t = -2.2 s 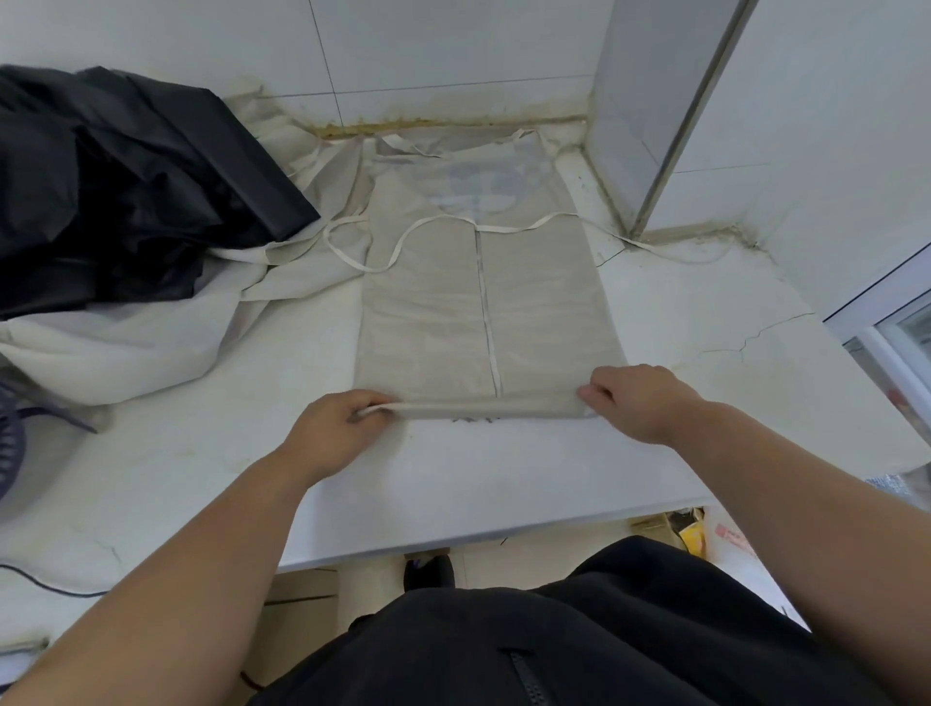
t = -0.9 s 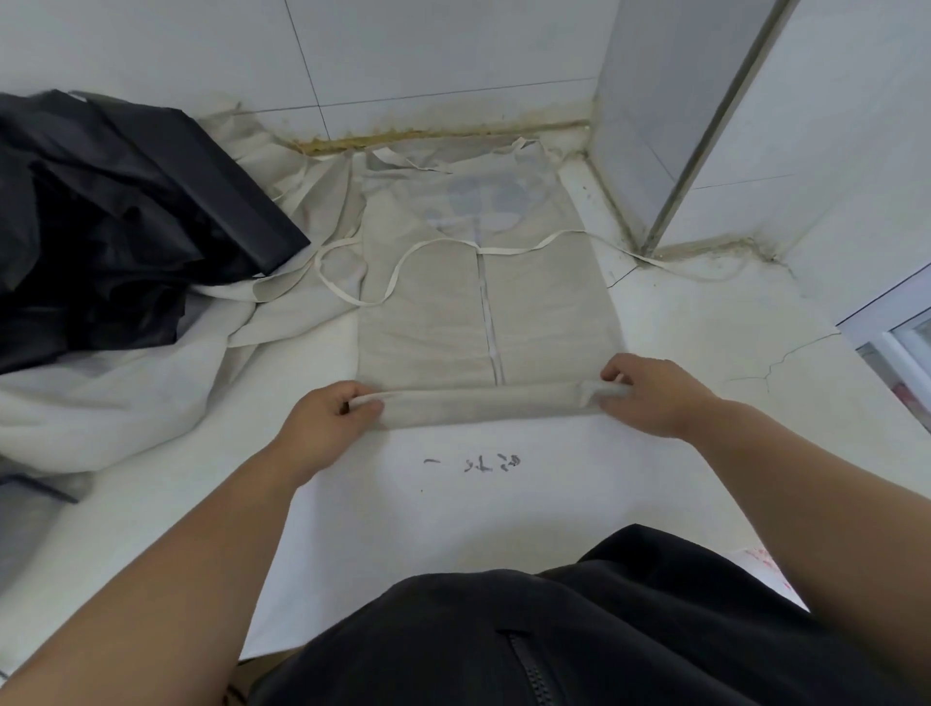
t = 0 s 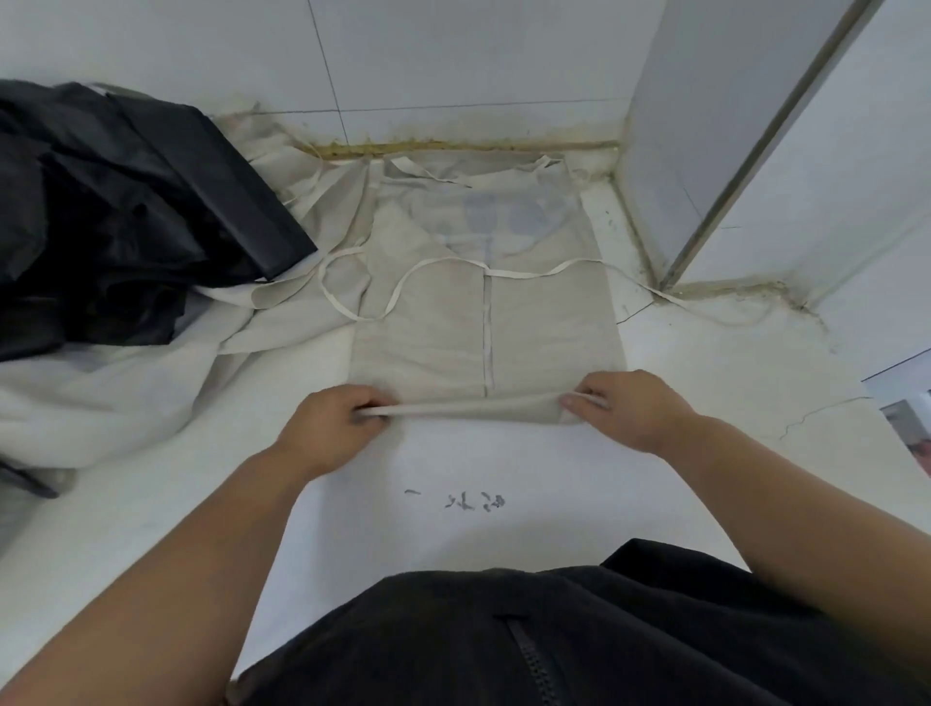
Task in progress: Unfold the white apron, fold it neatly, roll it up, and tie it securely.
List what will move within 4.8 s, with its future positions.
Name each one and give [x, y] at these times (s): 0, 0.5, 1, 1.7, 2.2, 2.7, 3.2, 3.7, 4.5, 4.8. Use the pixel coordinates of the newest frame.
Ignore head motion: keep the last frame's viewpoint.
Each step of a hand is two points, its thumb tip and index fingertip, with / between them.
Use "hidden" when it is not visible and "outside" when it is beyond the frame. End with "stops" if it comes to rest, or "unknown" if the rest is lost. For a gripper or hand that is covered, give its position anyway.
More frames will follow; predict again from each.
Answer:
white apron with utensil print: [484, 296] [486, 286] [491, 284] [492, 286] [493, 290] [496, 292] [495, 307] [493, 304] [496, 313] [499, 311]
left hand: [384, 417]/[395, 408] [366, 380]/[356, 363] [406, 398]/[406, 392] [404, 378]/[406, 377] [393, 367]/[388, 377] [446, 412]/[422, 375] [397, 368]/[406, 352] [408, 372]/[412, 364] [319, 371]/[306, 359] [406, 382]/[410, 371]
right hand: [562, 396]/[584, 401] [596, 373]/[595, 363] [562, 375]/[584, 390] [558, 391]/[562, 363] [574, 370]/[595, 373] [558, 403]/[563, 372] [577, 362]/[572, 351] [590, 348]/[598, 360] [641, 368]/[648, 368] [560, 383]/[563, 373]

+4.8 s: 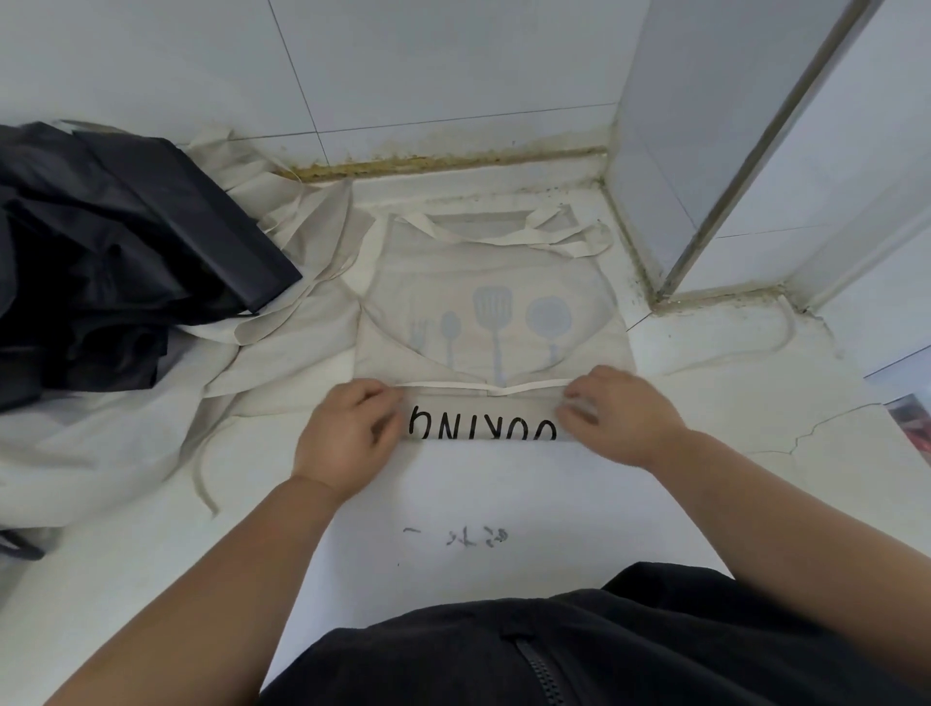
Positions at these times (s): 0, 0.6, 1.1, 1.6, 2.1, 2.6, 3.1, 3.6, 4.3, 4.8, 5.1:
white apron with utensil print: [492, 335] [487, 318] [482, 319] [482, 318] [488, 363] [486, 362] [488, 373] [488, 387] [485, 381] [486, 381] [478, 380]
left hand: [399, 415]/[403, 401] [398, 398]/[401, 401] [380, 374]/[375, 377] [440, 418]/[414, 370] [386, 407]/[386, 399] [425, 432]/[422, 411] [411, 416]/[431, 398] [421, 404]/[421, 407] [424, 400]/[439, 318] [423, 411]/[421, 306] [430, 404]/[425, 323]
right hand: [558, 407]/[562, 394] [569, 381]/[585, 379] [601, 361]/[602, 358] [559, 396]/[562, 361] [590, 381]/[579, 370] [558, 399]/[569, 398] [550, 386]/[547, 380] [552, 379]/[555, 380] [551, 344]/[552, 325] [549, 276]/[524, 215] [517, 331]/[525, 324]

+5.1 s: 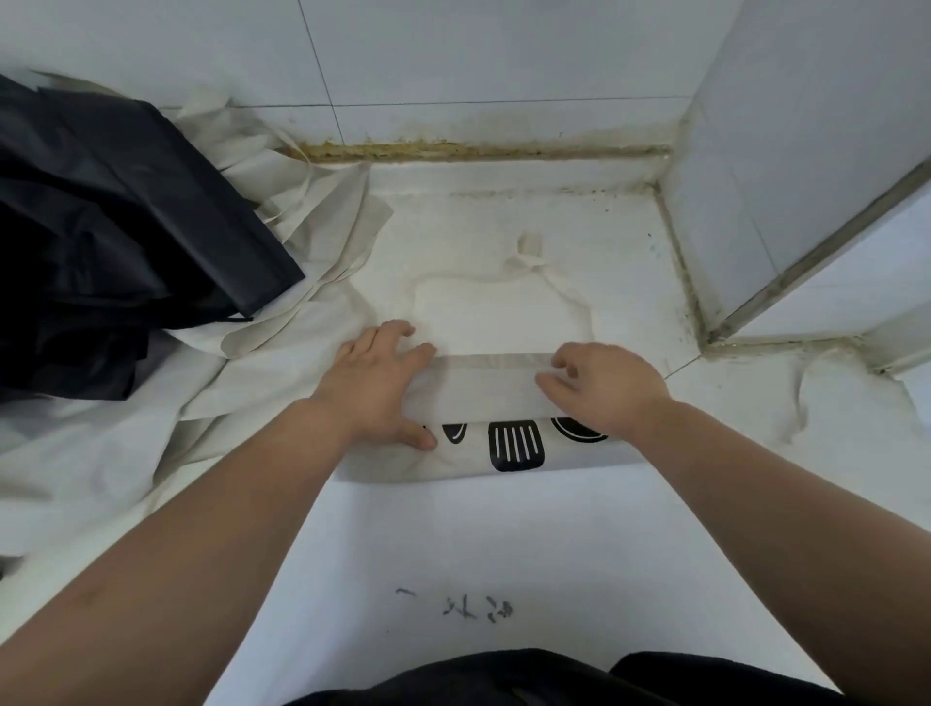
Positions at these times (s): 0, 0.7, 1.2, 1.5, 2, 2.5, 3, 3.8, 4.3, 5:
white apron with utensil print: [495, 418] [510, 435] [517, 433] [518, 436] [520, 439] [520, 441] [523, 447] [522, 437] [477, 430] [490, 422]
left hand: [438, 442]/[440, 344] [450, 456]/[452, 439] [449, 432]/[451, 421] [474, 451]/[467, 394] [451, 418]/[464, 395] [451, 421]/[459, 390] [476, 455]/[484, 406] [504, 460]/[505, 403] [371, 425]/[351, 373] [416, 392]/[378, 393]
right hand: [545, 368]/[553, 356] [568, 471]/[576, 430] [583, 444]/[573, 413] [565, 453]/[597, 437] [593, 440]/[616, 466] [598, 446]/[616, 455] [580, 464]/[587, 455] [582, 436]/[582, 395] [559, 440]/[587, 386] [554, 430]/[538, 403]

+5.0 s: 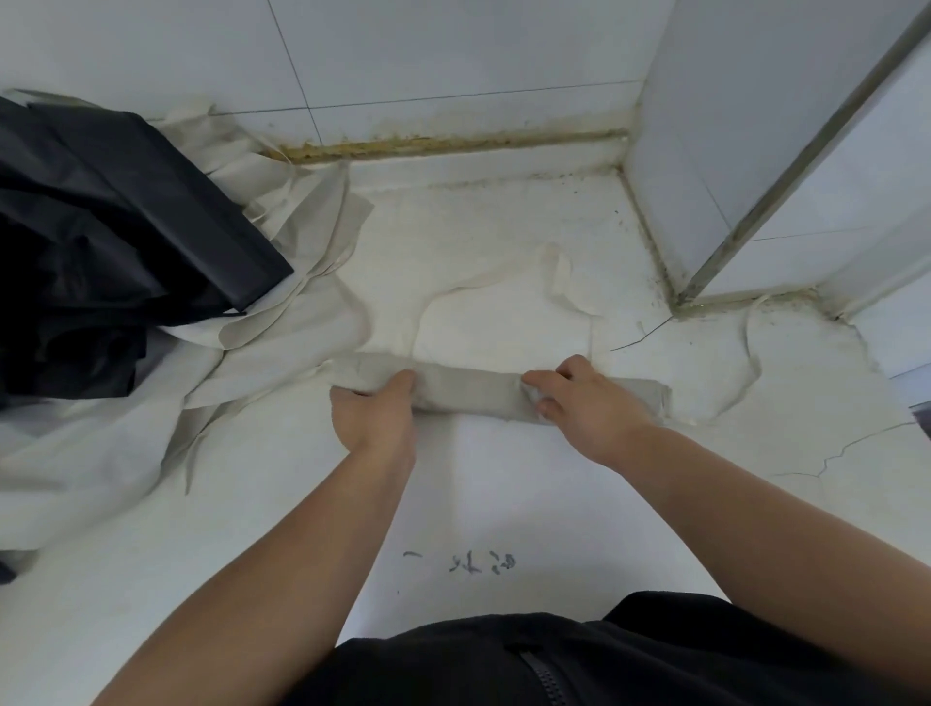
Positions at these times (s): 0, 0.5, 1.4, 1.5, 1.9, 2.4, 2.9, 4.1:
white apron with utensil print: [480, 393] [507, 398] [534, 390] [533, 386] [500, 404] [495, 405] [499, 408] [504, 433]
left hand: [408, 368]/[372, 374] [435, 399]/[451, 384] [425, 412]/[450, 385] [423, 412]/[450, 386] [431, 408]/[456, 379] [426, 437]/[440, 424] [495, 420]/[471, 400] [490, 391]/[500, 405]
right hand: [541, 395]/[525, 373] [539, 394]/[523, 371] [571, 360]/[613, 383] [567, 359]/[609, 373] [571, 421]/[551, 376] [530, 421]/[517, 392] [522, 411]/[510, 405] [505, 376]/[510, 413]

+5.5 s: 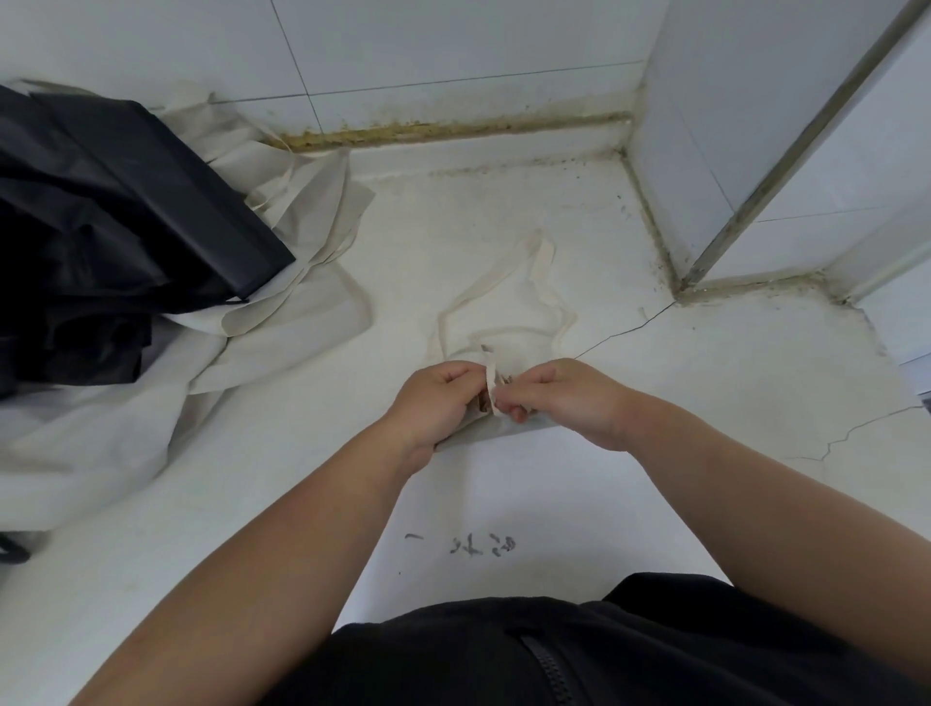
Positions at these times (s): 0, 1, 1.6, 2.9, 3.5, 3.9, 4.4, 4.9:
white apron with utensil print: [492, 415] [508, 403] [488, 411] [495, 425] [509, 421] [519, 419] [522, 407] [522, 407]
left hand: [487, 379]/[499, 394] [486, 368]/[493, 378] [462, 371]/[466, 380] [474, 373]/[478, 392] [458, 377]/[465, 394] [458, 383]/[466, 395] [444, 399]/[447, 411] [440, 400]/[442, 412]
right hand: [488, 395]/[512, 416] [546, 337]/[562, 323] [494, 400]/[512, 406] [481, 418]/[525, 415] [525, 389]/[530, 387] [547, 397]/[563, 409] [614, 378]/[616, 398] [617, 380]/[611, 380]

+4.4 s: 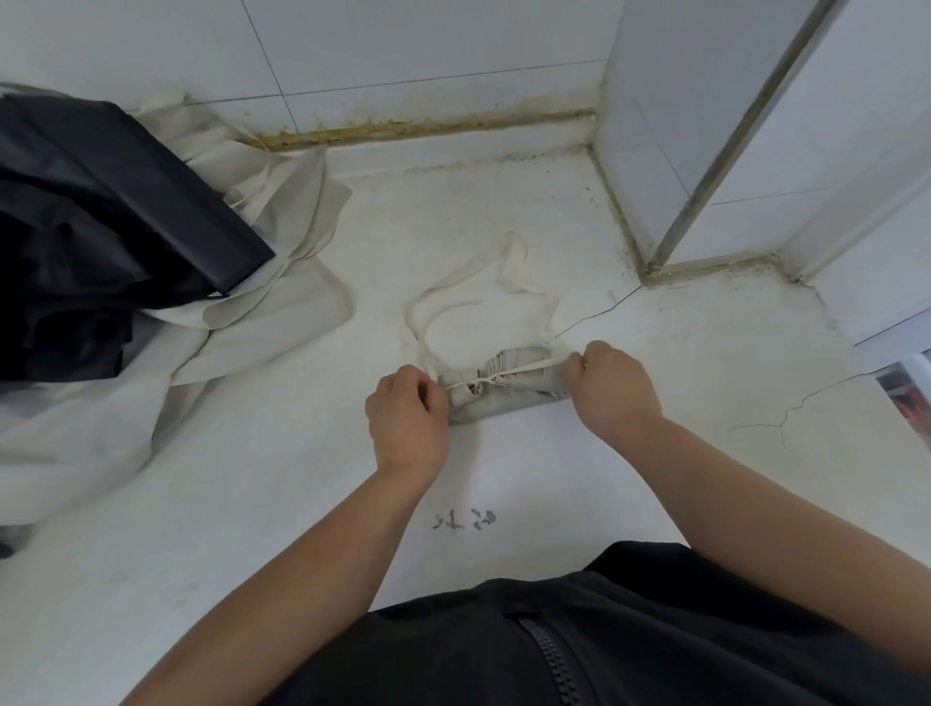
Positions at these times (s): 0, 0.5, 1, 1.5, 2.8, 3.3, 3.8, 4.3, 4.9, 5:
white apron with utensil print: [499, 387] [499, 389] [496, 392] [498, 389] [498, 382] [497, 381] [493, 381] [476, 359] [472, 355] [468, 365]
left hand: [424, 383]/[427, 395] [420, 385]/[422, 397] [423, 392]/[421, 402] [435, 398]/[444, 383] [439, 396]/[444, 401] [436, 399]/[444, 402] [434, 445]/[425, 390] [427, 372]/[420, 368] [456, 354]/[400, 366] [460, 364]/[402, 368]
right hand: [585, 356]/[588, 376] [588, 360]/[584, 360] [529, 386]/[528, 354] [557, 364]/[553, 367] [547, 326]/[543, 328] [567, 349]/[540, 335] [560, 380]/[555, 315] [531, 362]/[534, 342] [499, 340]/[538, 354] [486, 349]/[524, 366]

